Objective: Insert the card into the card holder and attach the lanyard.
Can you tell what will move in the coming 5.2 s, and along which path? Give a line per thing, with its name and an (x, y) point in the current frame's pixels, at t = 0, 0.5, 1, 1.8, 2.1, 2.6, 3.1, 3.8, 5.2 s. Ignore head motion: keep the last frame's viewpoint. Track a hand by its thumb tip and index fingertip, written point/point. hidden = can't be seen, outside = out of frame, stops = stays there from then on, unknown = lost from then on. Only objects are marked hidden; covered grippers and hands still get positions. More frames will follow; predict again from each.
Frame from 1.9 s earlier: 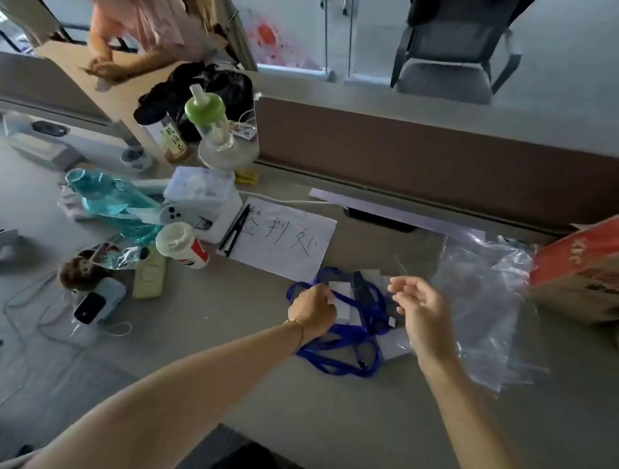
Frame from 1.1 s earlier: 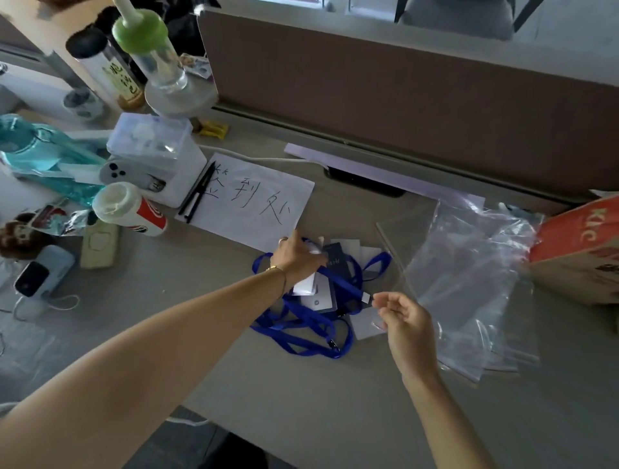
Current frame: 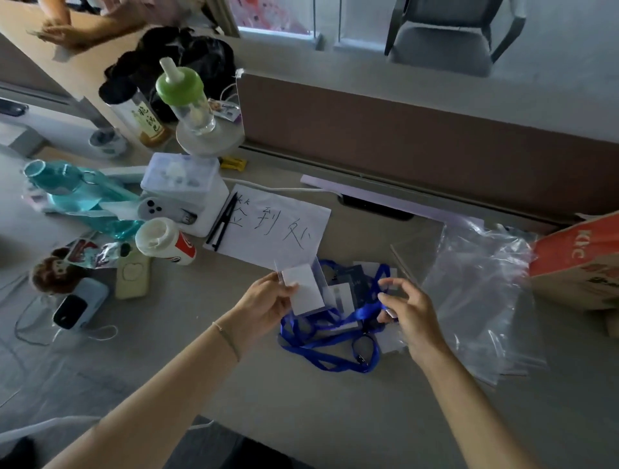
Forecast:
clear card holder with white card: (305, 288) (286, 286) (291, 294) (306, 282) (306, 258) (313, 274) (287, 333) (294, 266) (317, 310)
blue lanyard: (360, 315) (295, 305) (287, 315) (318, 289) (317, 270) (310, 281) (288, 336) (298, 276) (322, 312)
left hand: (295, 290)/(300, 277) (279, 303)/(292, 276) (277, 299)/(287, 293) (293, 281)/(307, 278) (293, 263)/(300, 257) (299, 270)/(304, 255) (286, 323)/(304, 311) (288, 261)/(289, 255) (304, 303)/(318, 285)
right hand: (381, 297)/(379, 287) (315, 292)/(311, 294) (304, 283)/(301, 321) (317, 303)/(307, 327) (321, 296)/(307, 321) (318, 313)/(311, 343) (316, 304)/(330, 330) (298, 302)/(298, 334) (326, 319)/(321, 328)

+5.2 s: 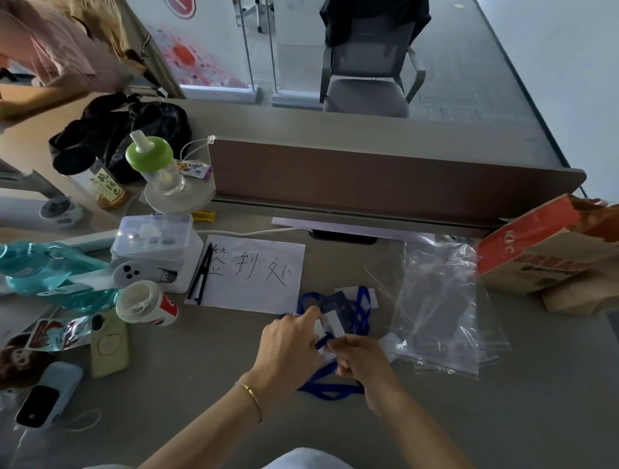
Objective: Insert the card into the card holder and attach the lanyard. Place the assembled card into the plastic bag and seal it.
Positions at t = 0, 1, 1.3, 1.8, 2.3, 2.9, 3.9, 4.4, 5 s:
clear card holder with white card: (320, 340) (418, 354) (464, 385) (463, 412) (468, 363) (434, 334) (378, 378) (364, 346) (357, 345)
blue lanyard: (325, 341) (418, 348) (454, 374) (457, 395) (460, 354) (438, 334) (384, 378) (366, 341) (359, 340)
clear zip plastic bag: (438, 305) (438, 305) (438, 305) (452, 306) (452, 310) (431, 321) (388, 346) (366, 323) (359, 313)
left hand: (308, 336)/(318, 317) (390, 340)/(399, 345) (409, 362)/(403, 332) (415, 343)/(418, 343) (424, 365)/(433, 361) (393, 322)/(390, 323) (334, 278)/(346, 293) (347, 308)/(353, 311) (348, 348)/(348, 324)
right hand: (329, 347)/(326, 356) (410, 352)/(416, 340) (455, 382)/(464, 362) (453, 393)/(485, 375) (458, 350)/(485, 362) (482, 343)/(480, 325) (483, 316)/(460, 321) (400, 318)/(398, 321) (364, 362)/(369, 335)

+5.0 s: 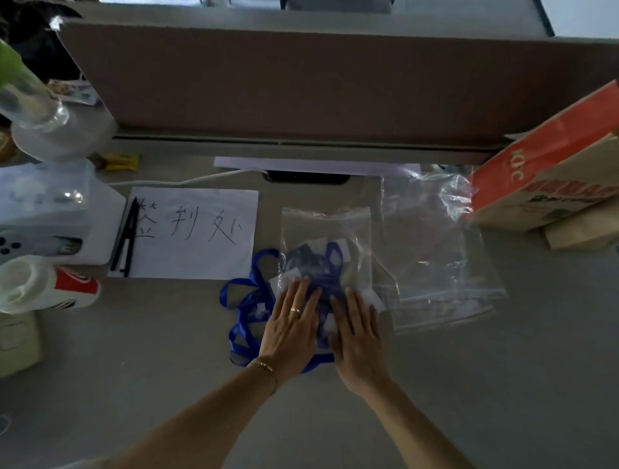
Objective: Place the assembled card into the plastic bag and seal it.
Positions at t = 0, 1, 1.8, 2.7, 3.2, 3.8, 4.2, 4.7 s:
clear card holder with white card: (324, 309) (322, 298) (322, 298) (311, 305) (299, 337) (306, 348) (304, 341) (303, 326)
blue lanyard: (326, 305) (325, 283) (325, 283) (313, 295) (313, 320) (315, 363) (307, 355) (305, 336)
clear zip plastic bag: (326, 271) (329, 277) (329, 277) (318, 295) (299, 336) (303, 348) (300, 340) (301, 325)
left hand: (312, 316)/(313, 286) (315, 245)/(314, 218) (298, 213)/(298, 201) (288, 260)/(300, 249) (284, 317)/(285, 312) (286, 322)/(295, 319) (282, 318)/(287, 318) (260, 293)/(266, 307)
right hand: (332, 329)/(338, 297) (328, 250)/(337, 222) (338, 244)/(340, 216) (320, 269)/(310, 270) (308, 328)/(303, 333) (312, 329)/(308, 331) (324, 316)/(320, 329) (339, 295)/(341, 305)

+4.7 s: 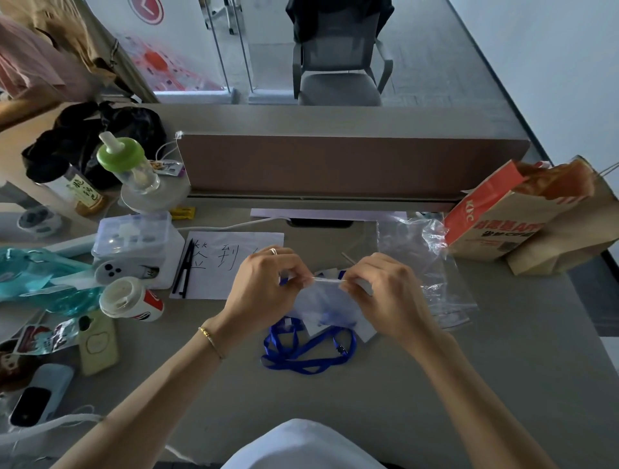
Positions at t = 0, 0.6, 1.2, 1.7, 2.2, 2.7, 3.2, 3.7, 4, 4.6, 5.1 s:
clear card holder with white card: (327, 311) (325, 308) (318, 300) (331, 308) (328, 312) (326, 325) (324, 317) (328, 306) (330, 301) (332, 280) (329, 248)
blue lanyard: (329, 315) (325, 312) (317, 301) (332, 310) (335, 305) (328, 324) (329, 317) (330, 306) (333, 304) (339, 278) (335, 249)
clear zip plastic bag: (327, 303) (326, 299) (323, 287) (333, 297) (326, 282) (328, 288) (329, 285) (333, 284) (335, 278) (332, 274) (329, 245)
left hand: (305, 279)/(310, 283) (296, 272)/(299, 274) (279, 264)/(278, 268) (277, 277)/(278, 278) (288, 271)/(296, 246) (307, 346)/(321, 312) (309, 319)/(321, 302) (299, 312)/(318, 293) (307, 315)/(327, 291) (315, 269)/(312, 260) (308, 244)/(303, 243)
right hand: (350, 279)/(351, 285) (358, 272)/(365, 278) (379, 270)/(395, 274) (392, 281)/(395, 290) (365, 272)/(366, 265) (350, 355)/(331, 319) (346, 330)/(333, 303) (351, 309)/(336, 292) (347, 326)/(333, 294) (349, 274)/(361, 261) (351, 248)/(355, 238)

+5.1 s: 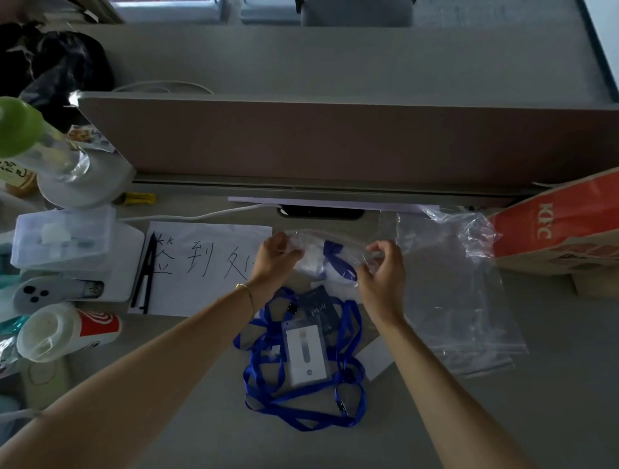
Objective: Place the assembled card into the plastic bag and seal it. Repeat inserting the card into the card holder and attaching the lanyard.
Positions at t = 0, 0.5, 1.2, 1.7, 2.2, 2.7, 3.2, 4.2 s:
clear card holder with white card: (329, 259) (318, 236) stops
blue lanyard: (338, 259) (326, 235) stops
clear zip plastic bag: (330, 255) (318, 233) stops
clear card holder with printed card: (307, 353) (307, 353) (305, 353) (295, 358) (218, 384) (214, 372) (269, 372) (269, 395)
blue lanyard: (269, 334) (269, 334) (269, 334) (269, 334) (276, 332) (283, 360) (311, 421) (280, 413)
left hand: (301, 253)/(293, 254) (295, 233)/(288, 228) (282, 345)/(282, 330) (293, 361)/(287, 372) (214, 382)/(210, 398) (213, 381)/(213, 381) (244, 387)/(256, 386) (214, 403)/(231, 400)
right hand: (359, 264)/(366, 250) (347, 237)/(344, 227) (334, 341)/(326, 331) (323, 374)/(317, 354) (279, 313)/(295, 326) (297, 351)/(298, 319) (333, 379)/(322, 329) (301, 419)/(294, 371)

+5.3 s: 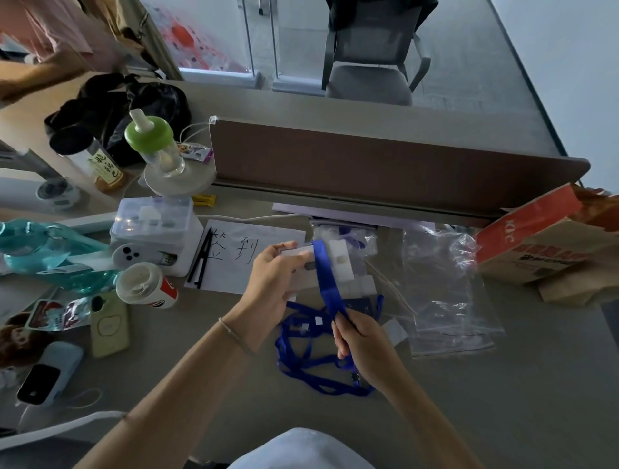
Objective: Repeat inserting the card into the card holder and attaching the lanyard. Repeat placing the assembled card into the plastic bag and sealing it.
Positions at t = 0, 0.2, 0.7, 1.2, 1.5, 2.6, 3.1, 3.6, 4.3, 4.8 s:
clear card holder with printed card: (320, 265) (332, 292) (313, 347) (302, 290) (299, 268) (330, 336) (356, 344) (445, 324) (444, 343) (452, 348)
blue lanyard: (327, 278) (325, 293) (319, 337) (309, 289) (300, 284) (335, 338) (366, 347) (453, 328) (453, 341) (462, 347)
left hand: (309, 255)/(300, 247) (320, 278)/(319, 273) (314, 320)/(312, 304) (294, 272)/(285, 275) (282, 273)/(278, 276) (326, 321)/(315, 320) (346, 329)/(349, 331) (373, 286)/(382, 274) (372, 271)/(386, 271) (397, 281)/(404, 287)
right hand: (338, 315)/(337, 341) (344, 323)/(346, 346) (353, 311)/(359, 325) (326, 302)/(334, 332) (325, 323)/(330, 351) (346, 331)/(345, 343) (372, 363)/(364, 349) (442, 336)/(441, 336) (441, 353)/(439, 346) (448, 356)/(445, 351)

